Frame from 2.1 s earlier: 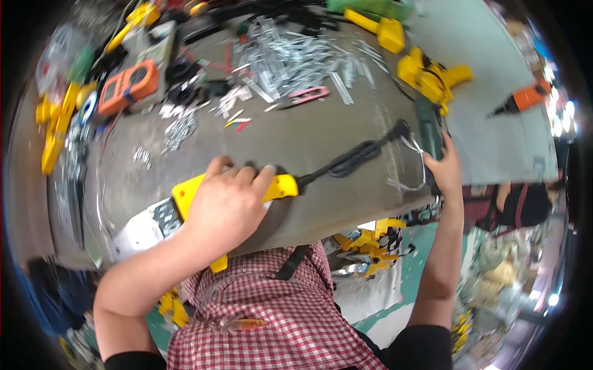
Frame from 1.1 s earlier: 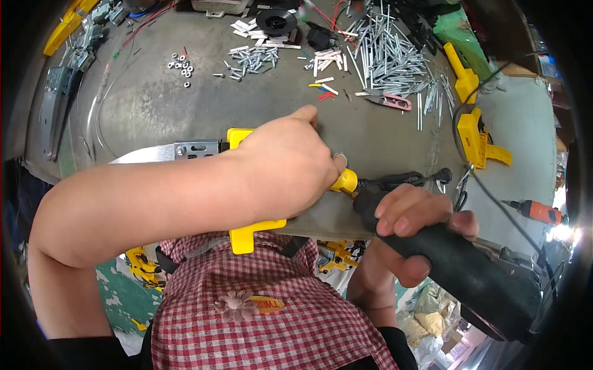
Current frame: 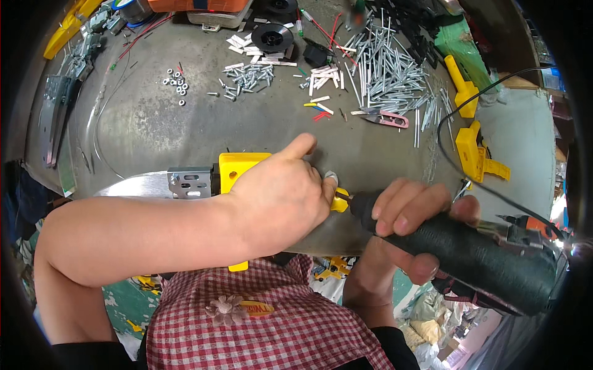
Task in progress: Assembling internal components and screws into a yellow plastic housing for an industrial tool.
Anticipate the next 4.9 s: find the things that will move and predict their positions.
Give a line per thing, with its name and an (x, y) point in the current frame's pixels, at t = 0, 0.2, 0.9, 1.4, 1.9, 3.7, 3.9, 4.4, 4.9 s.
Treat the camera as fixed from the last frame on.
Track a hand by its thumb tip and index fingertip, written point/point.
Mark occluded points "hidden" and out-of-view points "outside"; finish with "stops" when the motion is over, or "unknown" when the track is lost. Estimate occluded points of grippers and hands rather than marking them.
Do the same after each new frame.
yellow pipe welding tool with metal plate and cord: (239, 174) (236, 167) (237, 163) (252, 159) (269, 223) (282, 206) (273, 213) (268, 218) (276, 209)
dark green electric screwdriver: (463, 248) (449, 281) (443, 296) (420, 340) (345, 355) outside (168, 347) outside (416, 271)
left hand: (301, 202)/(319, 179) (301, 201)/(318, 176) (300, 203)/(318, 175) (308, 192)/(321, 171) (306, 190)/(311, 139) (259, 208)/(274, 152) (257, 208)/(272, 156) (262, 203)/(268, 158) (266, 199)/(270, 155)
right hand: (446, 278)/(469, 196) (403, 303)/(462, 204) (387, 321)/(463, 237) outside/(506, 290) (301, 363)/(365, 334) outside (155, 319)/(232, 131) (199, 327)/(152, 135) (330, 280)/(419, 68)

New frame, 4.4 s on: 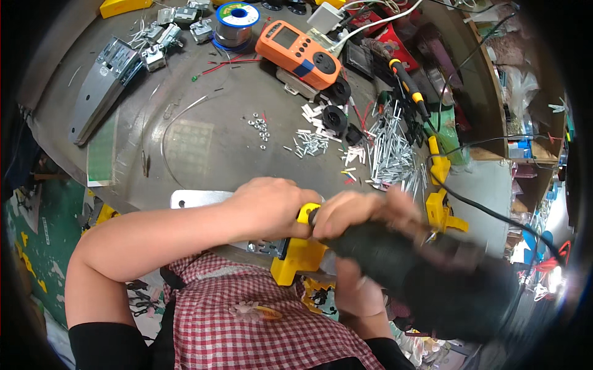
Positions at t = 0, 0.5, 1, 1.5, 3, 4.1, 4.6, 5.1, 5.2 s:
dark green electric screwdriver: (422, 273) (437, 247) (434, 289) (403, 249) (383, 249) stops
left hand: (311, 238)/(314, 206) (315, 235)/(315, 204) (315, 243)/(322, 208) (290, 247)/(320, 207) (249, 168)/(263, 164) (264, 220)/(272, 212) (264, 219)/(282, 210) stops
right hand: (387, 276)/(407, 209) (409, 259)/(438, 190) (403, 304)/(447, 209) (437, 251)/(430, 234) (418, 252)/(411, 233) stops

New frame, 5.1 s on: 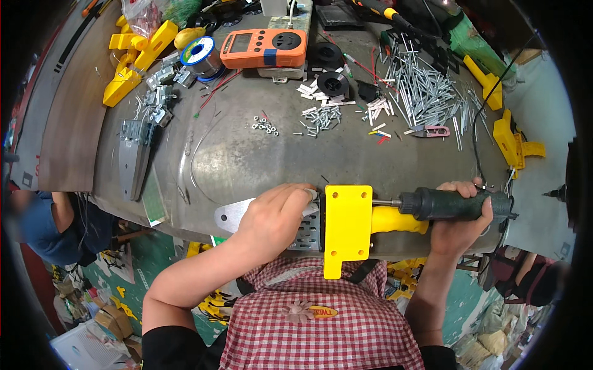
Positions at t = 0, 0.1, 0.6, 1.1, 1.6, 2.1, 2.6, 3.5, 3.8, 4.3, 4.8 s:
dark green electric screwdriver: (449, 205) (449, 204) (451, 202) (459, 204) (456, 206) (451, 201) (454, 198) (456, 195) (464, 225) (458, 238) (458, 239)
left hand: (295, 207)/(304, 197) (296, 207)/(304, 195) (298, 210)/(308, 195) (298, 212)/(303, 200) (297, 213)/(304, 201) (295, 211)/(303, 197) (294, 206)/(299, 198) (306, 207)/(308, 197) (303, 205)/(311, 184) (298, 200)/(310, 161) (302, 199)/(309, 159)
right hand: (488, 201)/(479, 180) (488, 199)/(478, 178) (494, 198)/(477, 171) (504, 214)/(484, 166) (504, 218)/(485, 174) (487, 194)/(475, 171) (485, 186)/(477, 170) (491, 191)/(483, 172) (497, 216)/(490, 190) (492, 237)/(488, 207) (490, 237)/(486, 206)

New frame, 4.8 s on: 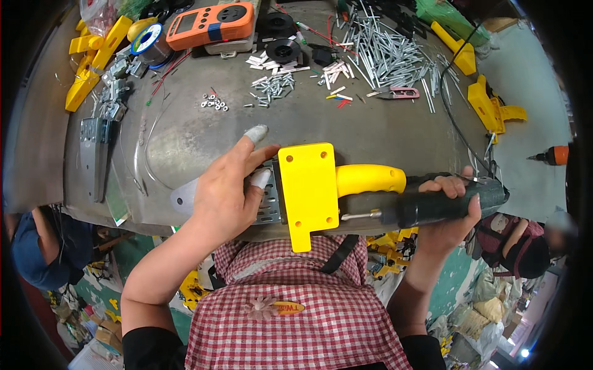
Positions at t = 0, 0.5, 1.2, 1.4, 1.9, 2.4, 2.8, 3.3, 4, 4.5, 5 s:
yellow pipe welding tool with metal plate and cord: (309, 188) (313, 187) (309, 184) (309, 184) (309, 184) (302, 186) (301, 187) (303, 184) (295, 185) (302, 184) (305, 181)
dark green electric screwdriver: (441, 205) (430, 204) (424, 202) (426, 200) (426, 201) (423, 205) stops
left hand: (259, 175)/(258, 128) (256, 178)/(263, 134) (185, 130)/(185, 119) (182, 137)/(185, 126) (185, 145)/(191, 132) (252, 226)/(252, 228) (258, 226)/(255, 229) (252, 228)/(260, 228) (252, 226)/(255, 222) (254, 221)/(260, 212) (262, 217)/(257, 214)
right hand: (477, 200)/(468, 167) (469, 200)/(463, 168) (464, 198)/(458, 166) (463, 197)/(457, 165) (464, 197)/(456, 165) (461, 200)/(453, 171) (459, 200)/(452, 175) (459, 199)/(450, 171) (457, 201)/(449, 175) (457, 201)/(449, 170) (455, 201)/(448, 174)

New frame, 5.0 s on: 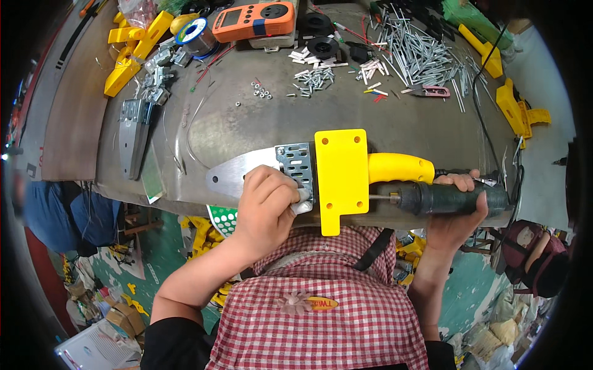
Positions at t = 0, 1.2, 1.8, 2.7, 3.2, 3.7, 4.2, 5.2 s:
yellow pipe welding tool with metal plate and cord: (342, 173) (349, 173) (338, 175) (341, 174) (351, 173) (340, 175) (334, 166) (210, 137)
dark green electric screwdriver: (450, 200) (452, 196) (454, 197) (448, 199) (446, 199) (459, 197) (513, 160) (509, 170)
left hand: (299, 204)/(294, 199) (301, 206)/(301, 199) (292, 206)/(291, 199) (295, 206)/(293, 197) (303, 210)/(298, 203) (299, 207)/(297, 200) (304, 199)/(316, 138) (224, 167)/(178, 115)
right hand: (484, 197)/(478, 172) (494, 191)/(480, 162) (506, 217)/(480, 159) (484, 195)/(477, 171) (483, 192)/(478, 173) (504, 193)/(493, 169) (493, 176)/(497, 164) (267, 1)/outside

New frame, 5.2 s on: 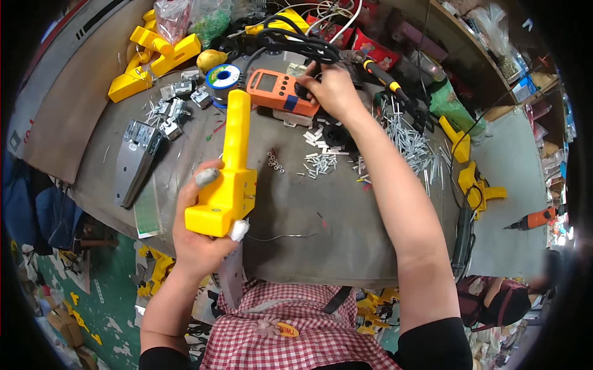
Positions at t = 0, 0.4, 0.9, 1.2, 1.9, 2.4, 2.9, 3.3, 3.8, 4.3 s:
black round dial knob: (335, 135) (335, 134) (312, 225) (310, 221) (267, 193) (266, 205) (247, 198) (242, 204) (235, 202) (240, 199)
left hand: (246, 230)/(214, 172) (248, 216)/(218, 164) (243, 212)/(210, 160) (245, 215)/(210, 162) (253, 230)/(218, 172) (255, 233)/(226, 178) (248, 226)/(221, 172) (244, 232)/(215, 178) (235, 221)/(205, 169) (245, 228)/(213, 176)
right hand: (301, 75)/(308, 75) (328, 125)/(332, 100) (322, 204)/(327, 202) (312, 230)/(310, 212) (264, 207)/(262, 180) (264, 216)/(263, 191) (264, 211)/(259, 198) (257, 214)/(260, 197) (258, 204)/(253, 185) (248, 216)/(263, 198)

